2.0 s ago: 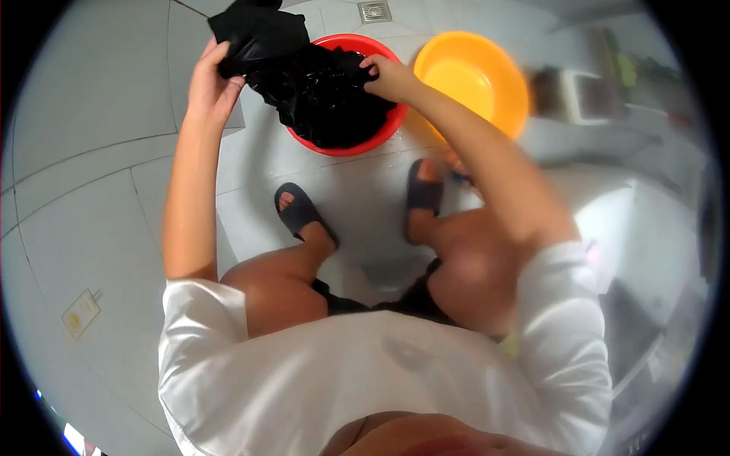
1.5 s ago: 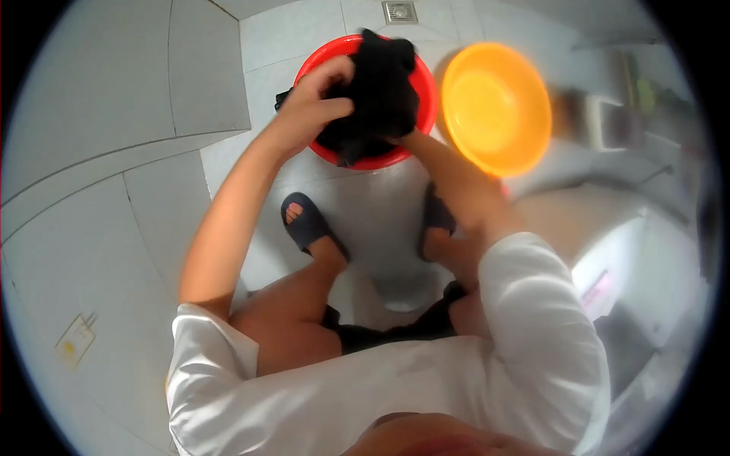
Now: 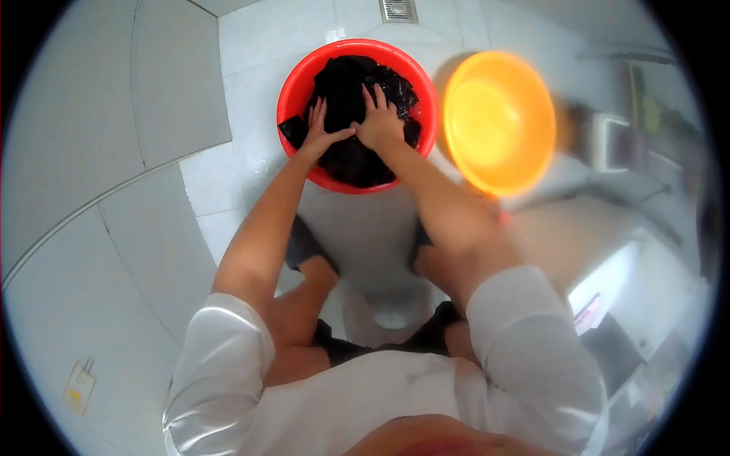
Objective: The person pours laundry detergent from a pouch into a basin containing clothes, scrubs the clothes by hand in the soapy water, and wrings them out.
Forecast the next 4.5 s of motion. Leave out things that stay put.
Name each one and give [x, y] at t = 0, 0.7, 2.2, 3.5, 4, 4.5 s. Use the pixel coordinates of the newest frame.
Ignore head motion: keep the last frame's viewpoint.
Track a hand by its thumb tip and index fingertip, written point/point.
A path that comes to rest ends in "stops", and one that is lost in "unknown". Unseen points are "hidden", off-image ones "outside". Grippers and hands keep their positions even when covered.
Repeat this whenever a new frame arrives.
black clothes: [356, 116] [367, 127] [388, 195] stops
red plastic basin: [357, 116] [373, 130] [375, 191] [393, 191] stops
orange plastic basin: [498, 123] [498, 123] [487, 60] [518, 56] stops
left hand: [357, 135]/[324, 95] [393, 133]/[371, 94] [410, 241]/[403, 228] unknown
right hand: [353, 127]/[364, 87] [435, 169]/[427, 149] [470, 119]/[457, 125] unknown

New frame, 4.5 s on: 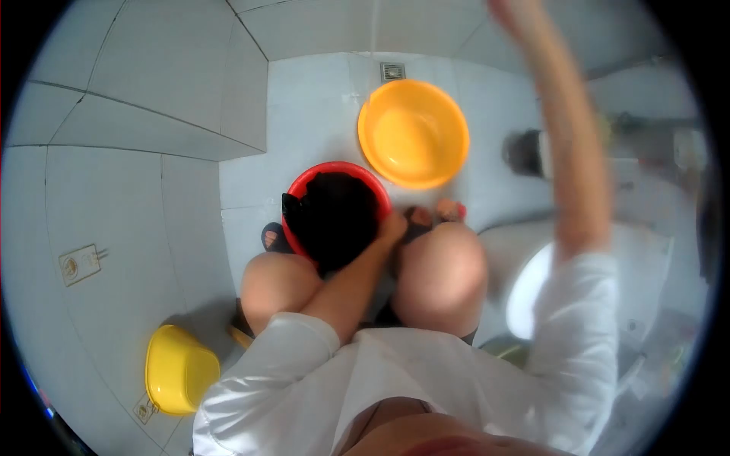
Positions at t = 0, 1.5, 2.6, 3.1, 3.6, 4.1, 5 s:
pink floral detergent pouch: [449, 212] [458, 223] [475, 383] [448, 387] [412, 437] outside [477, 380]
pink screw cap: [462, 211] [473, 219] [494, 415] outside outside outside hidden
left hand: [404, 216]/[401, 217] [399, 222]/[398, 222] [396, 221]/[393, 204] [388, 217]/[386, 203] [403, 229]/[399, 213] [436, 242]/[422, 224] [441, 233]/[427, 214]
right hand: outside [457, 231]/[471, 217] [417, 240]/[413, 225] [401, 248]/[396, 223] [400, 232]/[392, 216] [425, 224]/[420, 198] [427, 188]/[399, 178]

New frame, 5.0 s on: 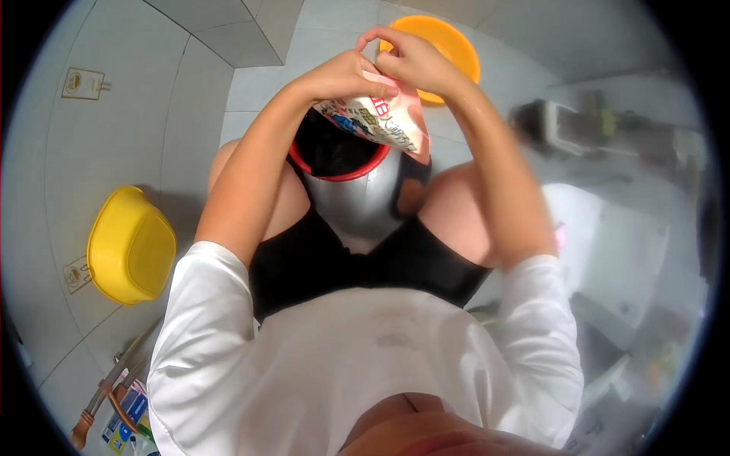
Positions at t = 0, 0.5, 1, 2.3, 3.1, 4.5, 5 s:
pink floral detergent pouch: [380, 115] [388, 118] [381, 117] [371, 116] [368, 106] [388, 121] [379, 115]
pink screw cap: hidden hidden hidden [358, 79] [358, 54] [377, 57] [363, 58]
left hand: [392, 100]/[385, 93] [389, 81]/[401, 71] [385, 96]/[375, 98] [366, 111]/[363, 111] [367, 81]/[368, 78] [359, 83]/[361, 79] [352, 79]/[350, 72]
right hand: [384, 59]/[363, 51] [388, 53]/[373, 56] [375, 60]/[382, 60] [343, 95]/[340, 58] [352, 70]/[344, 48] [368, 73]/[362, 45] [355, 73]/[346, 47]

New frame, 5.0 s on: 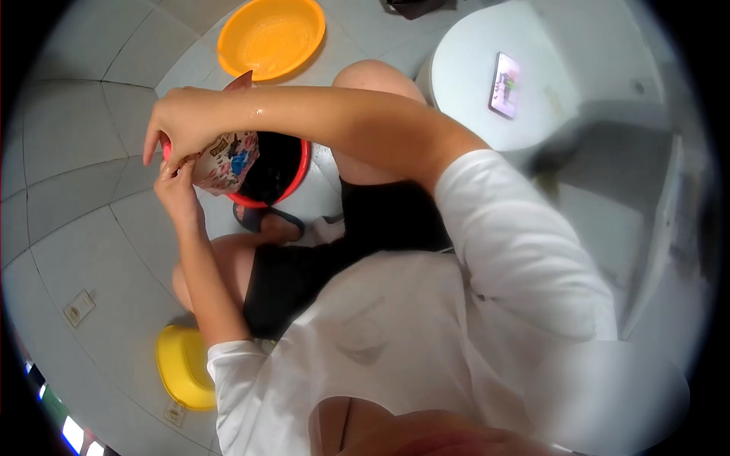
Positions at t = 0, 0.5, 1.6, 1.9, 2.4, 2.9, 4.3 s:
pink floral detergent pouch: [226, 155] [223, 165] [216, 165] [203, 187] [211, 168] [222, 162] [197, 132]
left hand: [190, 152]/[188, 147] [199, 151]/[200, 142] [203, 145]/[203, 125] [201, 155]/[203, 137] [194, 156]/[201, 150] [204, 145]/[206, 147] [153, 159]/[154, 147]
right hand: [170, 164]/[152, 155] [172, 150]/[160, 135] [173, 137]/[161, 143] [166, 160]/[153, 167] [179, 164]/[153, 153] [183, 153]/[158, 138] [228, 140]/[225, 123]

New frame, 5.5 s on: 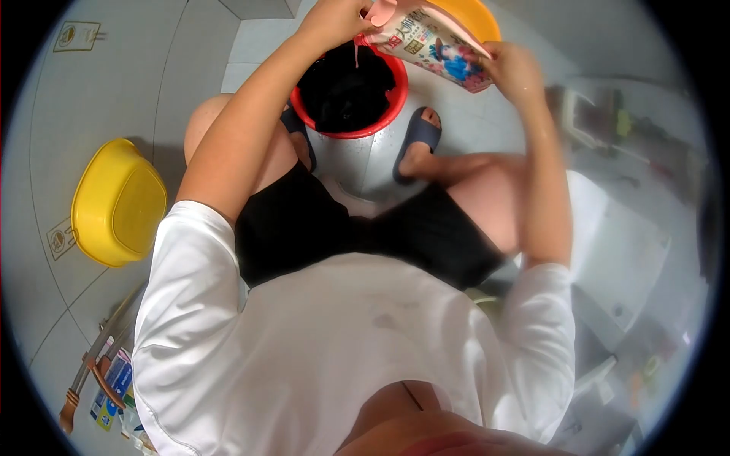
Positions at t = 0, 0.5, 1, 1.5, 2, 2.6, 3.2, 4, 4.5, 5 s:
pink floral detergent pouch: [428, 46] [426, 40] [402, 37] [416, 54] [428, 39] [394, 55] [432, 39] [421, 65] [426, 39] [419, 59]
left hand: [380, 24]/[369, 21] [372, 20]/[361, 15] [343, 21]/[333, 17] [352, 46]/[347, 30] [382, 5]/outside outside outside outside outside outside
right hand: [471, 57]/[477, 54] [474, 50]/[478, 45] [444, 44]/[454, 39] [455, 60]/[465, 51] [467, 44]/[478, 41] [429, 57]/[440, 50] [459, 45]/[470, 41] [444, 64]/[458, 58] [453, 44]/[466, 38] [444, 59]/[457, 55]

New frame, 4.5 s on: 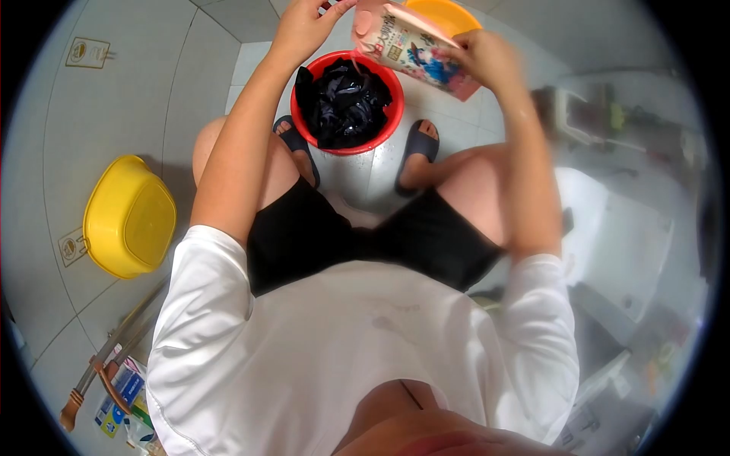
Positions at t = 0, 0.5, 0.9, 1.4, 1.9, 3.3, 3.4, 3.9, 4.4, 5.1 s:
pink floral detergent pouch: [414, 51] [408, 72] [418, 66] [415, 60] [423, 46] [456, 7] [448, 10] [401, 24] [388, 65] [388, 85]
pink screw cap: hidden hidden hidden hidden hidden hidden hidden hidden [455, 17] [383, 42]
left hand: [349, 2]/outside outside [345, 7]/[347, 3] [345, 1]/outside outside outside outside outside [386, 44]/[380, 36] [384, 66]/[377, 60]
right hand: [439, 54]/[452, 47] [432, 69]/[444, 64] [442, 70]/[455, 65] [440, 64]/[450, 60] [468, 55]/[465, 58] [507, 27]/[492, 21] [504, 27]/[490, 21] [446, 43]/[442, 48] [446, 18]/outside [378, 53]/[374, 28]

